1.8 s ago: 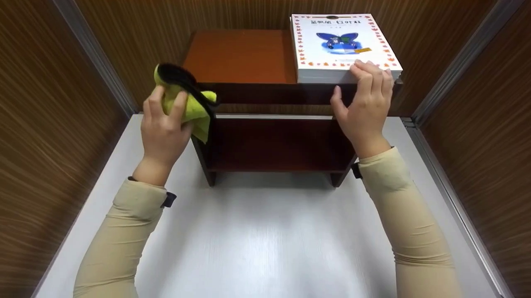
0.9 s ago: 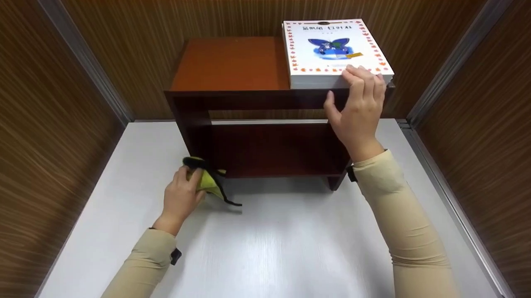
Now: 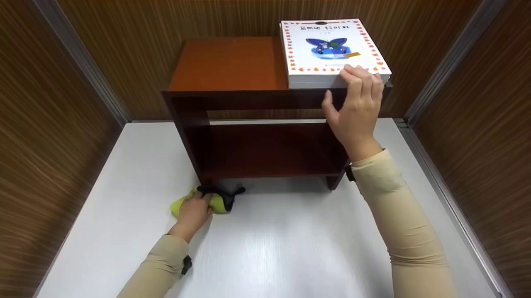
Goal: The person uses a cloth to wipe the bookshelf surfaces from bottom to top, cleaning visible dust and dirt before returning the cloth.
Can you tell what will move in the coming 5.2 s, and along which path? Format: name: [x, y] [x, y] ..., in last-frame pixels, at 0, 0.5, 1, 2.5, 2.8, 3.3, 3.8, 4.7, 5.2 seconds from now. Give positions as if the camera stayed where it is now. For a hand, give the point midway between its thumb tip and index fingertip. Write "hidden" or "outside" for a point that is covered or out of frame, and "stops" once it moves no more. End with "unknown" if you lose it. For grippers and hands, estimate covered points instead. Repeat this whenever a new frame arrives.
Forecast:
yellow-green cloth with black trim: [207, 200] [205, 176] [176, 109] [274, 173] [214, 175] [305, 176] [320, 171] [254, 176] [202, 176]
left hand: [215, 201] [204, 173] [180, 117] [290, 183] [234, 182] [318, 190] [336, 184] [273, 183] [222, 184]

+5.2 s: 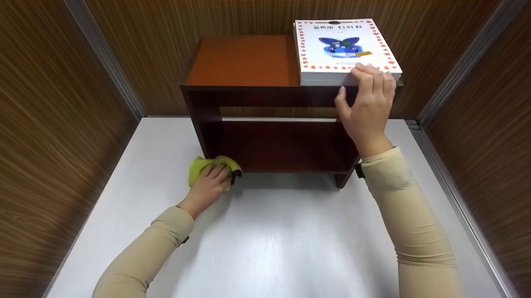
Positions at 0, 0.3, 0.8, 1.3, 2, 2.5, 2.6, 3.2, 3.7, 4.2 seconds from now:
yellow-green cloth with black trim: [213, 170] [234, 171] [288, 171] [325, 171] [320, 171] [331, 175] [345, 166] [394, 99] [358, 169] [345, 200]
left hand: [232, 178] [252, 178] [306, 178] [343, 178] [323, 159] [327, 162] [319, 159] [208, 83] stops
right hand: [353, 77] [352, 76] [352, 77] [352, 78] [345, 149] [336, 156] [352, 145] [397, 94] [364, 161] [349, 191]

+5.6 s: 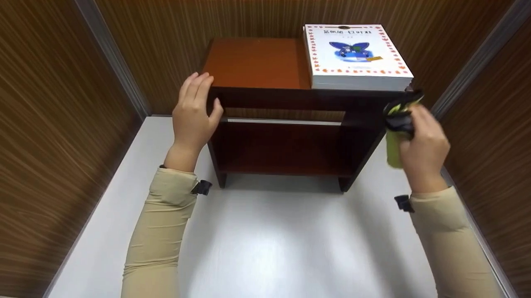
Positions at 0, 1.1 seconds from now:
yellow-green cloth with black trim: [400, 126] [348, 202]
right hand: [409, 115] [349, 201]

